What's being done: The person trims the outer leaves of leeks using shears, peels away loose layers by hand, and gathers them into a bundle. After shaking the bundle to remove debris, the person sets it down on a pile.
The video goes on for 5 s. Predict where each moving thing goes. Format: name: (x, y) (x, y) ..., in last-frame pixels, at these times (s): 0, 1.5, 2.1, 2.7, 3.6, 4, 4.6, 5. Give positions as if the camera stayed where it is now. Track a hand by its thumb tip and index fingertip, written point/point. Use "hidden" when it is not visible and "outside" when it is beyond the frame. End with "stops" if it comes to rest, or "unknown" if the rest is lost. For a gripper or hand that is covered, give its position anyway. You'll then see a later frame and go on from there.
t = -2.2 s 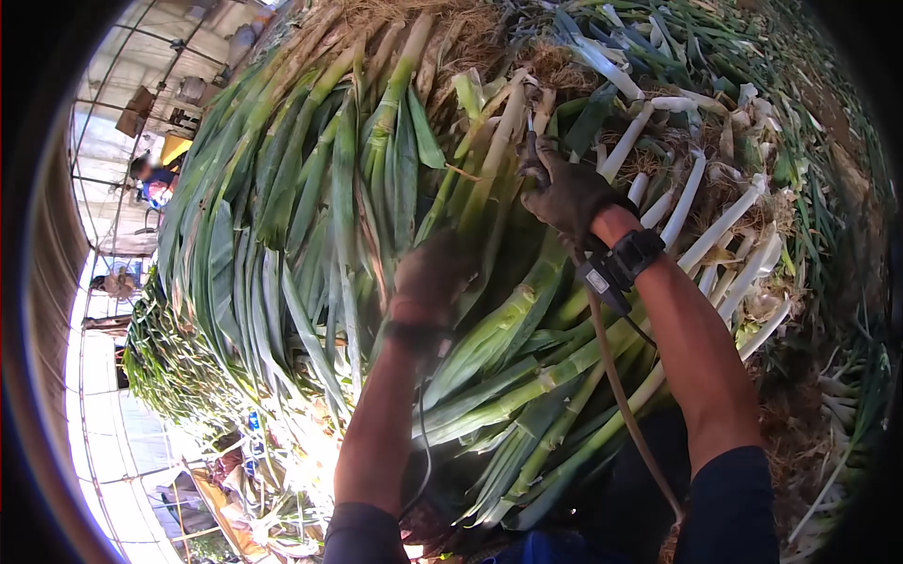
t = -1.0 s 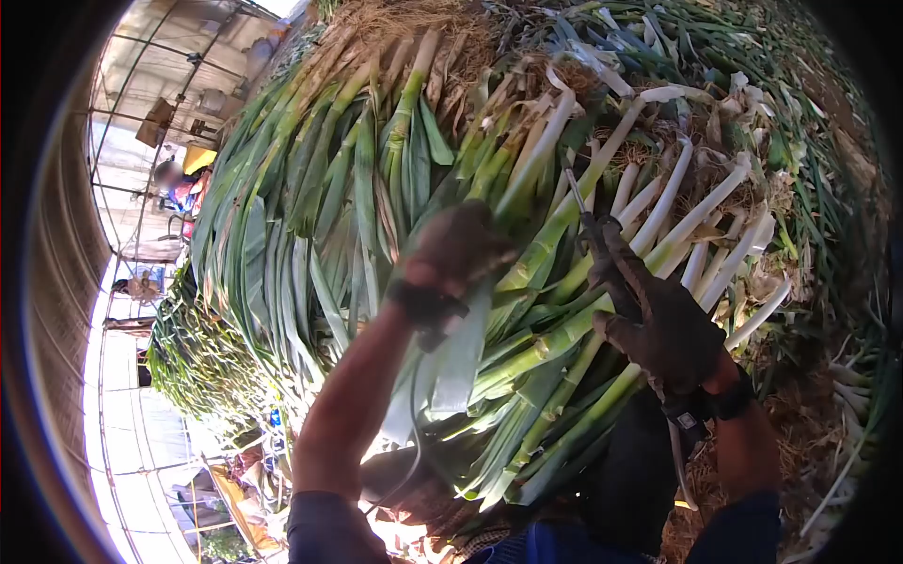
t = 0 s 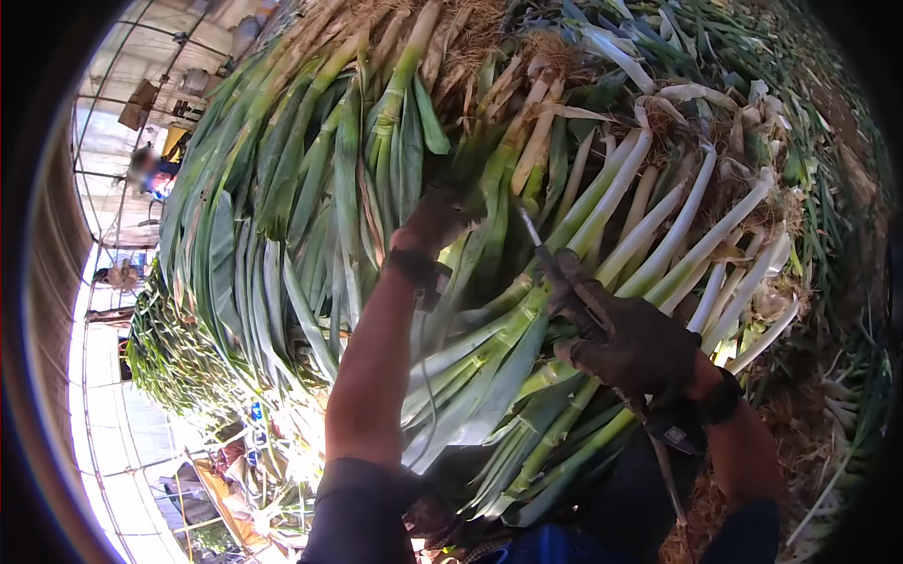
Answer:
metal-tipped trimming tool with hose: (552, 268) (553, 268) (623, 286) (579, 285) (602, 299) (639, 274) (538, 268) (524, 227)
long straight leek: (473, 204) (475, 221) (569, 411) (566, 424) stops
leek with white stalk: hidden hidden hidden hidden hidden (522, 175) (500, 192) (487, 219)
left hand: (472, 215)/(461, 199) (485, 260)/(470, 258) (580, 423)/(569, 397) (464, 216)/(449, 192) (476, 218)/(473, 215) (481, 16)/(495, 30) (495, 230)/(490, 226) (489, 249)/(486, 248)
right hand: (572, 351)/(573, 262) (576, 348)/(574, 255) (633, 365)/(647, 264) (597, 381)/(600, 284) (628, 398)/(626, 299) (647, 384)/(651, 285) (559, 327)/(553, 243) (536, 282)/(532, 209)

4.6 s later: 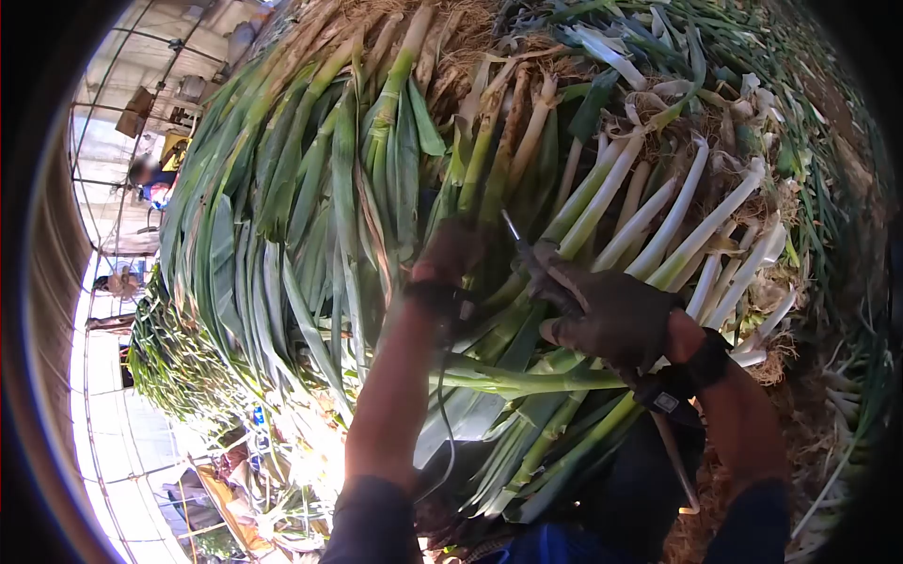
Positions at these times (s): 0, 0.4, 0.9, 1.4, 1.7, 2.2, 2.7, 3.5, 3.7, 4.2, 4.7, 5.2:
metal-tipped trimming tool with hose: (532, 262) (518, 223) (527, 146) (564, 275) (607, 278) (594, 258) (591, 255) (551, 225) (545, 205) (564, 198) (579, 208) (557, 192)
leek with white stalk: (494, 190) (483, 217) (487, 217) (493, 233) (532, 265) (563, 271) (548, 243) (548, 243) (548, 243) (548, 243) (548, 243) hidden
thin curved leek: hidden hidden hidden hidden hidden hidden hidden (516, 203) (519, 195) (522, 222) (526, 236) (524, 254)
left hand: (491, 228)/(486, 225) (485, 247)/(482, 246) (488, 259)/(488, 250) (492, 281)/(493, 262) (520, 309)/(520, 282) (519, 296)/(520, 279) (519, 219)/(510, 224) (512, 243)/(509, 231) (522, 243)/(505, 226) (502, 281)/(504, 241) (495, 307)/(501, 268) (472, 324)/(496, 289)
right hand: (553, 320)/(546, 238) (530, 277)/(526, 206) (534, 177)/(532, 130) (599, 351)/(591, 253) (626, 383)/(627, 278) (608, 329)/(615, 238) (605, 326)/(610, 239) (555, 289)/(557, 233) (553, 251)/(553, 199) (581, 252)/(577, 186) (587, 265)/(590, 189) (564, 242)/(563, 188)

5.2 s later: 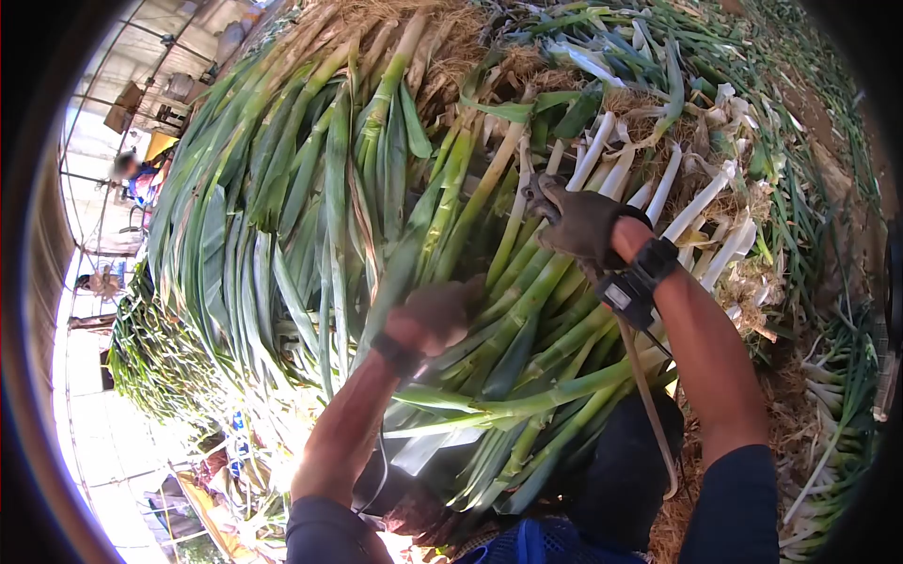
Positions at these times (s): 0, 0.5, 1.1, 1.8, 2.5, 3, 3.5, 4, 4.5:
metal-tipped trimming tool with hose: (536, 190) (543, 191) (482, 282) (468, 294) (484, 255) (521, 153) (518, 174) (535, 163) (534, 157)
thin curved leek: (505, 247) (506, 248) (503, 226) stops
left hand: (455, 314)/(478, 282) (457, 314)/(479, 284) (450, 305)/(455, 290) (469, 272)/(465, 267) (448, 255)/(453, 242) (470, 243)/(451, 233) (464, 249)/(446, 234) (465, 254)/(447, 241) (466, 251)/(444, 245)
right hand: (543, 235)/(542, 187) (543, 233)/(548, 173) (494, 316)/(497, 248) (475, 334)/(479, 269) (486, 293)/(494, 234) (517, 188)/(526, 151) (521, 211)/(522, 167) (528, 203)/(533, 155) (526, 195)/(535, 157)

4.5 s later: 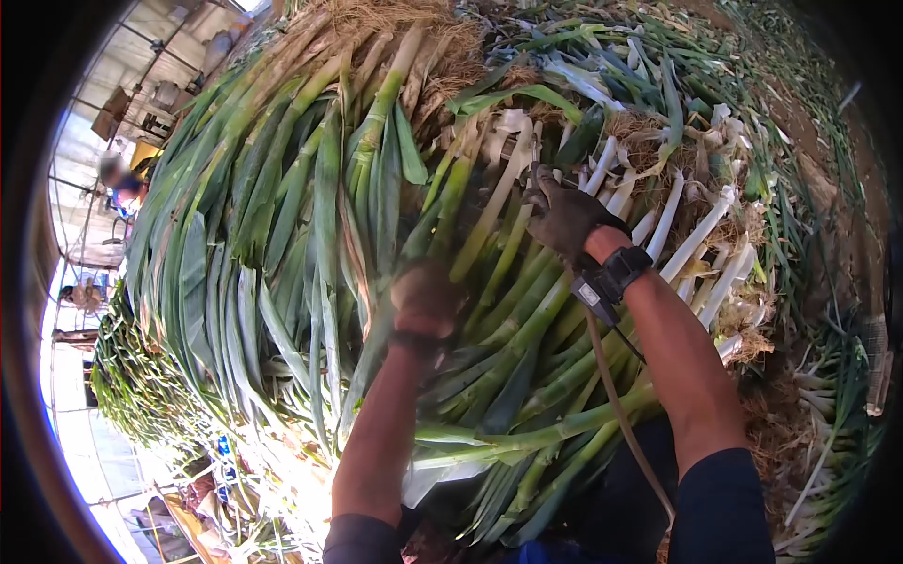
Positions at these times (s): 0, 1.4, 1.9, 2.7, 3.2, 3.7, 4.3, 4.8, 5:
metal-tipped trimming tool with hose: (538, 186) (551, 334) (481, 267) (497, 177) (503, 175) (507, 177) (522, 233) (546, 256) (533, 268)
leek with tan outer skin: (468, 254) (521, 256) (486, 260) (486, 260) (486, 260) (486, 260) (486, 260) (486, 260) hidden
slender pale green leek: (451, 190) (451, 190) (443, 234) (458, 246) (460, 256) (457, 258) (453, 260) (463, 285) (465, 259)
small leek with beige stalk: hidden hidden hidden hidden hidden hidden hidden (440, 204) (450, 221)
left hand: (465, 285)/(441, 279) (487, 302)/(481, 284) (437, 256)/(434, 241) (461, 279)/(452, 264) (459, 290)/(454, 276) (464, 290)/(448, 279) (452, 296)/(436, 289) (455, 320)/(451, 296) (426, 258)/(430, 240)
right hand: (530, 228)/(537, 185) (583, 409)/(578, 308) (495, 316)/(488, 259) (495, 219)/(505, 172) (507, 218)/(515, 166) (504, 214)/(516, 160) (519, 277)/(525, 218) (551, 322)/(561, 247) (544, 330)/(548, 258)

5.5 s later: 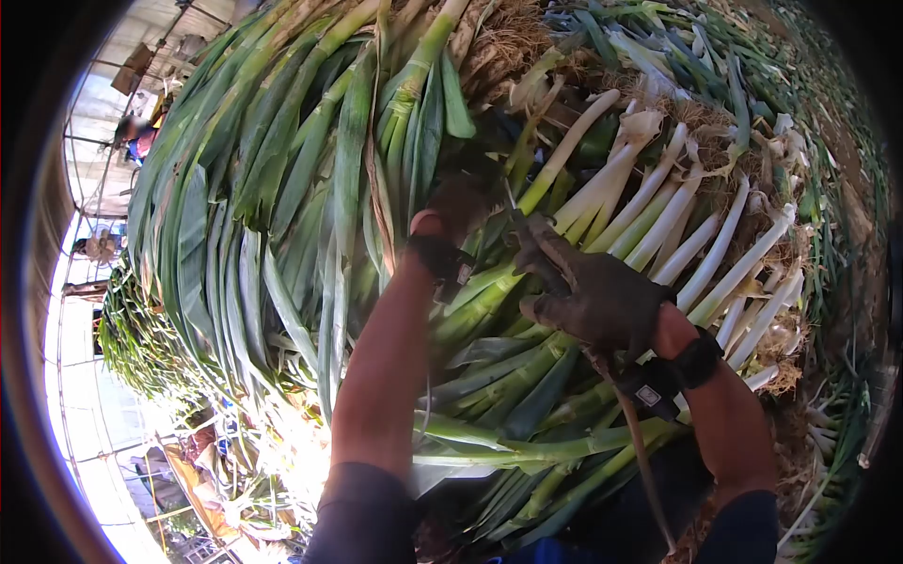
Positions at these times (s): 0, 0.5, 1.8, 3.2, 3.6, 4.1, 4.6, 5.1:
metal-tipped trimming tool with hose: (528, 240) (513, 268) (578, 236) (724, 307) (751, 471) hidden hidden hidden
very thin leek: (516, 152) (499, 172) (504, 175) hidden hidden hidden hidden hidden
bundle of peeled leeks: hidden hidden hidden (609, 293) (640, 351) (660, 369) (632, 341) (630, 308)
left hand: (496, 193)/(493, 194) (486, 226)/(483, 218) (483, 221)/(478, 206) (537, 236)/(520, 206) (582, 292)/(573, 244) (597, 301)/(599, 244) (619, 278)/(604, 219) (634, 233)/(617, 187)
right hand: (538, 302)/(543, 228) (529, 323)/(536, 239) (588, 307)/(593, 224) (719, 397)/(747, 307) (740, 470)/(767, 452) (736, 398)/(732, 376) (711, 332)/(703, 320) (692, 325)/(705, 315)

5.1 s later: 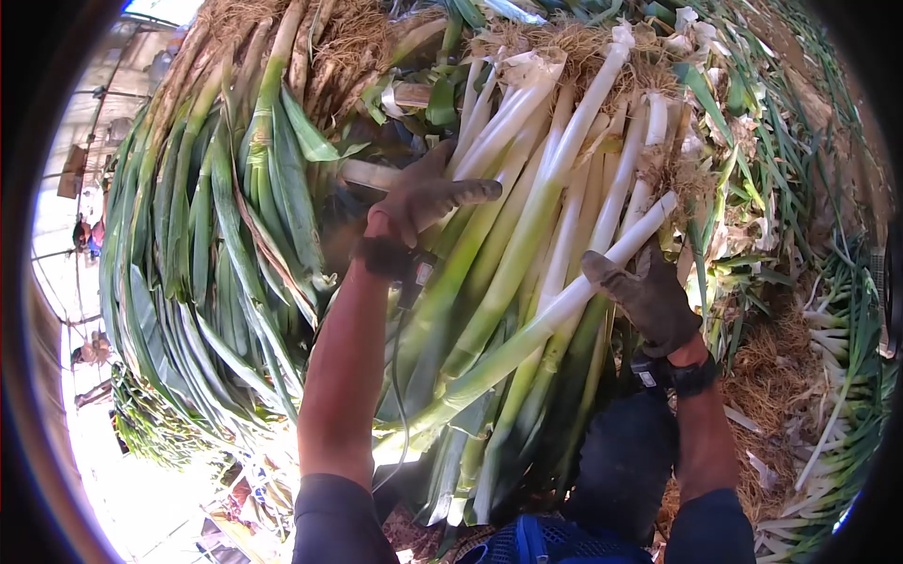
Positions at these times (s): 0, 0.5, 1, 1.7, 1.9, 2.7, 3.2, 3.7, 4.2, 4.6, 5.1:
bundle of peeled leeks: (515, 268) (533, 297) (549, 294) (551, 296) (544, 289) outside hidden outside outside stops
left hand: (494, 189)/(477, 146) (552, 254)/(547, 176) (531, 249)/(523, 232) (530, 274)/(525, 239) (525, 269)/(528, 240) unknown
right hand: (588, 269)/(617, 250) (632, 268)/(617, 258) (621, 317)/(610, 326) (617, 323)/(596, 301) (618, 323)/(594, 294) outside outside outside outside (709, 496)/(742, 433) (784, 273)/(803, 229)

